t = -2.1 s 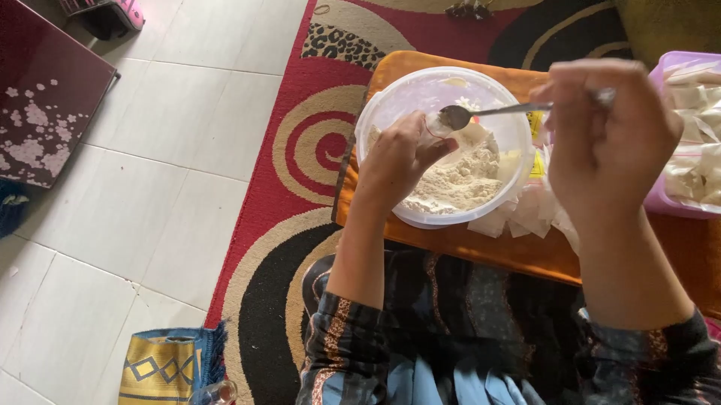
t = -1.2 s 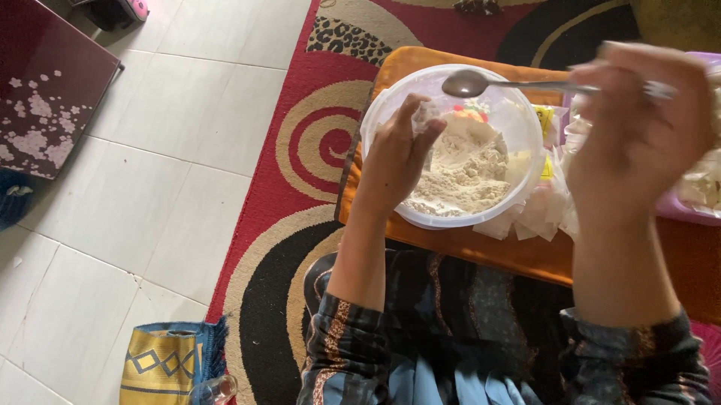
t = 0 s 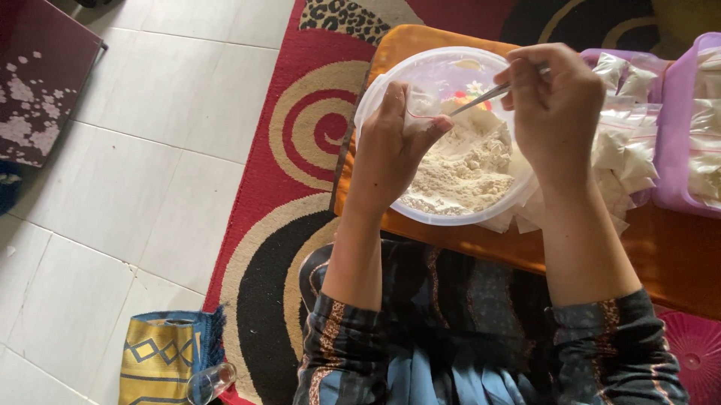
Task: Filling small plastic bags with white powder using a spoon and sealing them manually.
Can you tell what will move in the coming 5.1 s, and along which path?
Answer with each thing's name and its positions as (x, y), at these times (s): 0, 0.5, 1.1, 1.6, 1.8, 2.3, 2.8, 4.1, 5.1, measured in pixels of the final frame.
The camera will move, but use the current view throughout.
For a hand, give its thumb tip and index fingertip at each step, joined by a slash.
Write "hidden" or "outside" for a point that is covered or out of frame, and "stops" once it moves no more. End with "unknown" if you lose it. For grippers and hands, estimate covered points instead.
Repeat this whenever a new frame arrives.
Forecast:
long metal spoon: (484, 97) (578, 49) (506, 110) (582, 77) (521, 72) (475, 103) (475, 102) (506, 113) (470, 98)
small clear zip bag: (420, 109) (436, 114) (429, 123) (425, 114) (419, 107) (424, 109) (426, 109) (431, 122) (416, 105)
left hand: (450, 119)/(412, 95) (458, 131)/(427, 97) (461, 138)/(426, 106) (442, 117)/(413, 90) (431, 107)/(432, 99) (456, 125)/(419, 98) (456, 122)/(423, 109) (464, 137)/(432, 109) (441, 111)/(419, 89)
right hand: (516, 61)/(514, 58) outside (543, 56)/(540, 59) (699, 63)/(696, 37) (566, 26)/(567, 19) (488, 69)/(491, 68) (486, 73)/(488, 71) (541, 81)/(545, 83) (495, 67)/(496, 63)

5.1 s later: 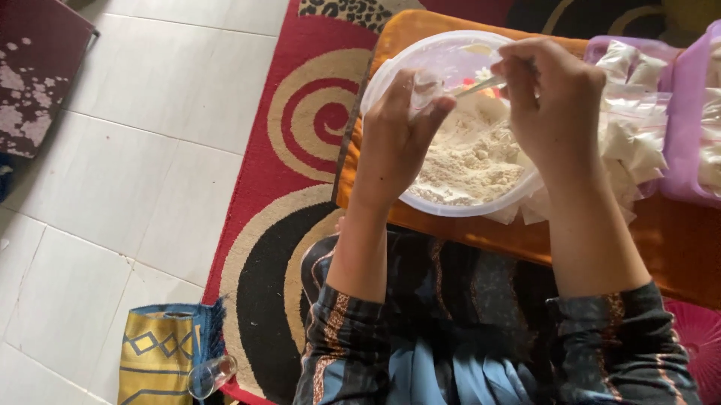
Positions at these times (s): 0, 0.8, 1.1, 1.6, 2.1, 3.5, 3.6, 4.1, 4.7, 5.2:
long metal spoon: (479, 87) (480, 93) (485, 91) (504, 86) (546, 77) (587, 82) (545, 87) (470, 104) hidden hidden
small clear zip bag: (425, 93) (426, 96) (424, 97) (424, 99) (430, 106) (431, 106) (432, 110) (433, 113) (445, 110) (461, 118)
left hand: (451, 99)/(428, 77) (461, 109)/(425, 92) (460, 107)/(423, 91) (460, 106)/(420, 82) (465, 119)/(421, 101) (453, 114)/(432, 95) (453, 117)/(429, 93) (461, 127)/(427, 99) (439, 134)/(435, 85) (440, 106)/(440, 79)
right hand: (505, 54)/(506, 51) (493, 69)/(492, 65) (501, 62)/(499, 60) (535, 46)/(538, 46) (648, 15)/outside outside (625, 60)/(629, 50) (477, 100)/(474, 99) (464, 123)/(464, 114) (493, 100)/(488, 102)

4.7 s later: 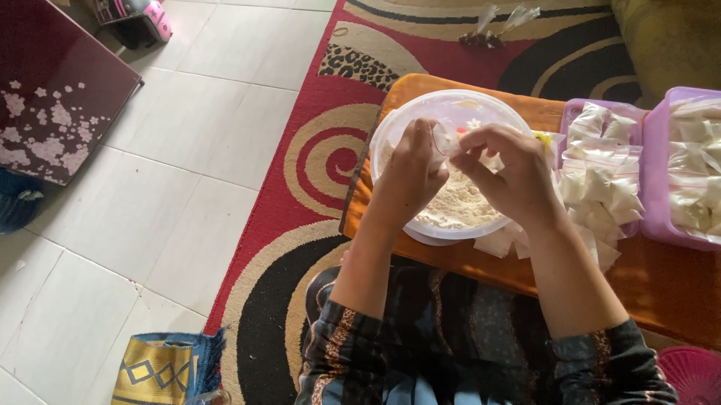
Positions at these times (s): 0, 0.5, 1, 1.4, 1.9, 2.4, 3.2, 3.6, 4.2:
small clear zip bag: (443, 144) (456, 150) (450, 152) (453, 155) (459, 152) (461, 156) (464, 155) (469, 151) (465, 158)
left hand: (437, 164)/(435, 124) (438, 139)/(439, 119) (435, 142)/(439, 139) (433, 140)/(438, 139) (443, 144)/(449, 139) (453, 156)/(457, 133) (452, 155)/(448, 116) (452, 151)/(432, 112) (453, 157)/(444, 129)
right hand: (458, 154)/(458, 148) (481, 136)/(477, 138) (470, 143)/(467, 147) (478, 139)/(474, 140) (475, 145)/(484, 143) (478, 146)/(492, 148) (482, 149)/(502, 146) (492, 141)/(516, 139) (466, 156)/(473, 135)

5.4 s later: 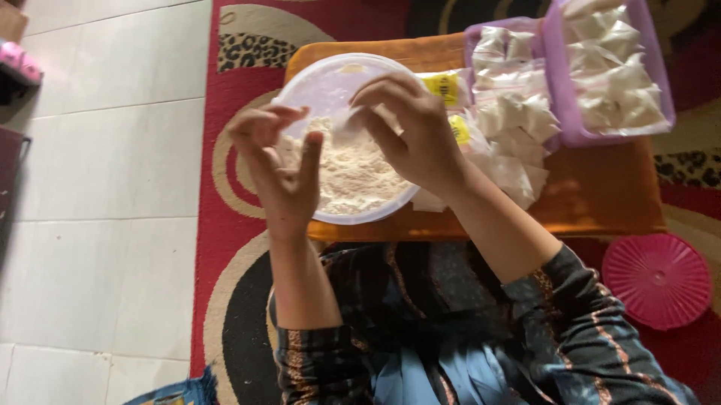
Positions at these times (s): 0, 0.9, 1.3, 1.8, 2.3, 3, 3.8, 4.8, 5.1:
small clear zip bag: (351, 125) (534, 86) (531, 77) stops
small clear zip bag: hidden hidden hidden (486, 126) (388, 109) (336, 131) (334, 139) (346, 115) (350, 123)
left hand: (318, 129)/(274, 114) (323, 121)/(284, 91) (325, 118)/(287, 88) (328, 121)/(290, 95) (313, 128)/(309, 106) (321, 128)/(316, 117) (323, 126)/(328, 128) (378, 126)/(323, 74) (365, 126)/(342, 102)
right hand: (355, 118)/(357, 118) (539, 74)/(537, 87) (495, 122)/(488, 114) (492, 108)/(489, 100) (399, 88)/(405, 64) (361, 117)/(363, 70) (359, 118)/(346, 111) (380, 113)/(360, 115) (361, 116)/(348, 135)

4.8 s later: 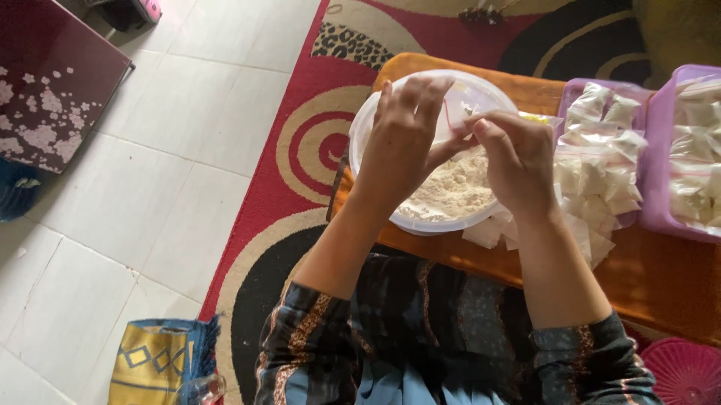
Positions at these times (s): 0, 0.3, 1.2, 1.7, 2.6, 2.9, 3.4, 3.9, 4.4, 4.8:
long metal spoon: hidden hidden hidden (454, 130) (449, 101) (449, 102) (452, 102) (511, 83) (537, 81) (478, 125)
small clear zip bag: (448, 120) (450, 129) (444, 134) (381, 106) (381, 110) (392, 112) (393, 113) (410, 124) (425, 134) (418, 135)
left hand: (473, 139)/(442, 78) (459, 136)/(448, 108) (457, 141)/(433, 114) (412, 96)/(388, 104) (410, 100)/(391, 99) (421, 108)/(396, 113) (421, 108)/(398, 111) (439, 127)/(404, 116) (453, 149)/(411, 113) (446, 138)/(416, 110)
right hand: (483, 128)/(461, 125) (467, 124)/(446, 138) (483, 120)/(453, 133) (444, 142)/(457, 137) (457, 80)/(464, 79) (456, 87)/(461, 85) (464, 81)/(469, 82) (559, 44)/(557, 44) (610, 28)/(604, 26) (495, 113)/(493, 112)

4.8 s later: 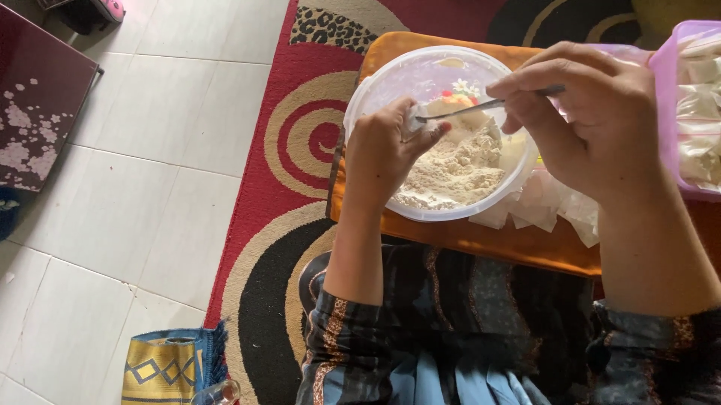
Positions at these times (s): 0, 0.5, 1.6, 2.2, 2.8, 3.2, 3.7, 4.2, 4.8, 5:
long metal spoon: (482, 107) (536, 62) (454, 91) (540, 86) (536, 82) (487, 122) (451, 64) (434, 44) (449, 88) (451, 91)
small clear zip bag: (416, 123) (401, 111) (391, 103) (413, 119) (423, 126) (419, 120) (394, 98) (386, 89) (390, 96) (392, 99)
left hand: (446, 124)/(411, 97) (435, 109)/(406, 114) (426, 102)/(396, 100) (447, 129)/(409, 125) (457, 148)/(418, 135) (450, 126)/(412, 89) (426, 96)/(392, 84) (422, 90)/(390, 81) (424, 96)/(391, 88) (424, 102)/(392, 88)
right hand: (501, 92)/(499, 92) (618, 46)/(611, 42) (467, 70)/(474, 65) (594, 50)/(603, 51) (601, 47)/(620, 36) (534, 128)/(556, 128) (472, 30)/(473, 33) (483, 14)/(494, 15) (465, 70)/(473, 56) (463, 76)/(471, 63)

